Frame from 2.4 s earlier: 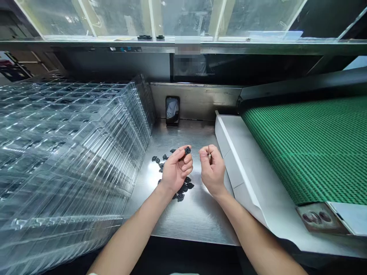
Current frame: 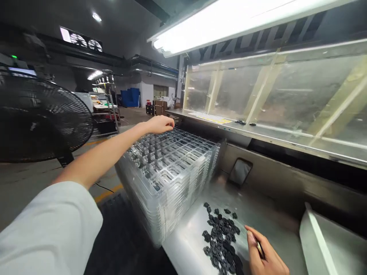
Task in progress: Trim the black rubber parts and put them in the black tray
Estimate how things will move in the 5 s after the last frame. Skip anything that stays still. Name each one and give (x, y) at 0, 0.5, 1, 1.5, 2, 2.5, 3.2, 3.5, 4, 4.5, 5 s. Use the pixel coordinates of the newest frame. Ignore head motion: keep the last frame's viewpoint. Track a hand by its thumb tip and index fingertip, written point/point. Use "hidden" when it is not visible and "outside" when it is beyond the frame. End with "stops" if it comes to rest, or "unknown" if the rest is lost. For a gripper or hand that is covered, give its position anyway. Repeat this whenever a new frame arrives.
metal trimming knife: (260, 249) (259, 248) (269, 252) (268, 251) (266, 249) (266, 251) (272, 248) (277, 251) (279, 254) (276, 249) (273, 245)
left hand: (174, 131)/(174, 130) (222, 253)/(223, 244) (231, 213)/(232, 210) (240, 217)/(236, 210) (236, 212)/(235, 210) (235, 211)/(236, 208) (257, 226)/(262, 224) (253, 227)/(261, 227) (259, 231)/(265, 231) (256, 225)/(263, 233) (255, 225)/(259, 229)
right hand: (246, 233)/(244, 228) (253, 237)/(245, 230) (263, 238)/(253, 231) (260, 237)/(252, 231) (259, 238)/(251, 231) (257, 235)/(251, 231) (257, 231)/(256, 232) (262, 233)/(261, 234) (265, 235)/(262, 238) (260, 232)/(258, 238) (258, 231)/(255, 233)

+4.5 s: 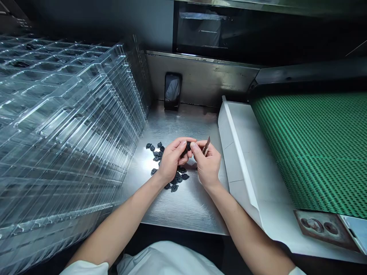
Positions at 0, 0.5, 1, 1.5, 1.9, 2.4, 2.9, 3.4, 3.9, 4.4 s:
metal trimming knife: (205, 148) (203, 147) (205, 147) (188, 145) (186, 145) (187, 146) (187, 147) (200, 151) (193, 154) (196, 152)
small black rubber part: (189, 146) (187, 144) (187, 144) (185, 141) (184, 141) (184, 141) (184, 142) (187, 145) (176, 147) hidden
left hand: (188, 140)/(195, 141) (187, 141)/(192, 140) (187, 142)/(193, 140) (184, 139)/(189, 137) (184, 140)/(189, 138) (184, 140)/(188, 138) (184, 140)/(189, 139) (187, 141)/(192, 142) (176, 136)/(176, 137) (175, 137)/(175, 137)
right hand: (192, 143)/(192, 148) (191, 143)/(189, 146) (190, 144)/(190, 148) (193, 146)/(187, 150) (191, 147)/(187, 152) (192, 147)/(188, 153) (192, 147)/(187, 152) (191, 145)/(191, 147) (184, 149)/(183, 148) (185, 148)/(186, 148)

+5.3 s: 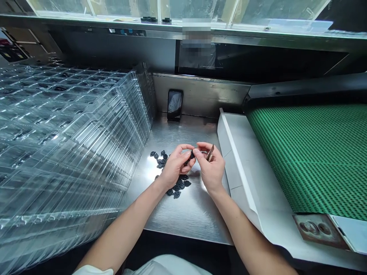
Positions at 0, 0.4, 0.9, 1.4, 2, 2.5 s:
metal trimming knife: (210, 154) (206, 153) (194, 152) (187, 153) stops
small black rubber part: (192, 154) (190, 152) (186, 149) stops
left hand: (193, 151)/(194, 149) (192, 150)/(194, 148) (187, 147)/(188, 145) stops
right hand: (196, 149)/(198, 145) (193, 151)/(196, 143) (200, 150)/(192, 149) (191, 155)/(187, 159) stops

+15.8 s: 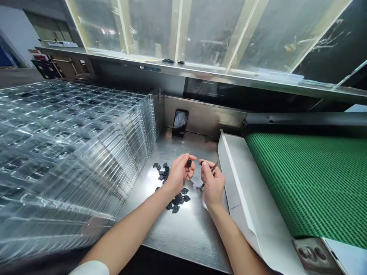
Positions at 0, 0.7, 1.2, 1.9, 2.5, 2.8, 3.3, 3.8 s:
metal trimming knife: (209, 174) (207, 168) (209, 175) (204, 167) (198, 163) stops
small black rubber part: (189, 163) (195, 163) (199, 163) (196, 160) stops
left hand: (192, 153)/(195, 159) (200, 161)/(202, 160) (201, 162)/(204, 161) (197, 159)/(203, 156) stops
right hand: (204, 163)/(200, 163) (202, 163)/(199, 175) (202, 164)/(202, 164) (209, 164)/(198, 162) (202, 166)/(196, 169) stops

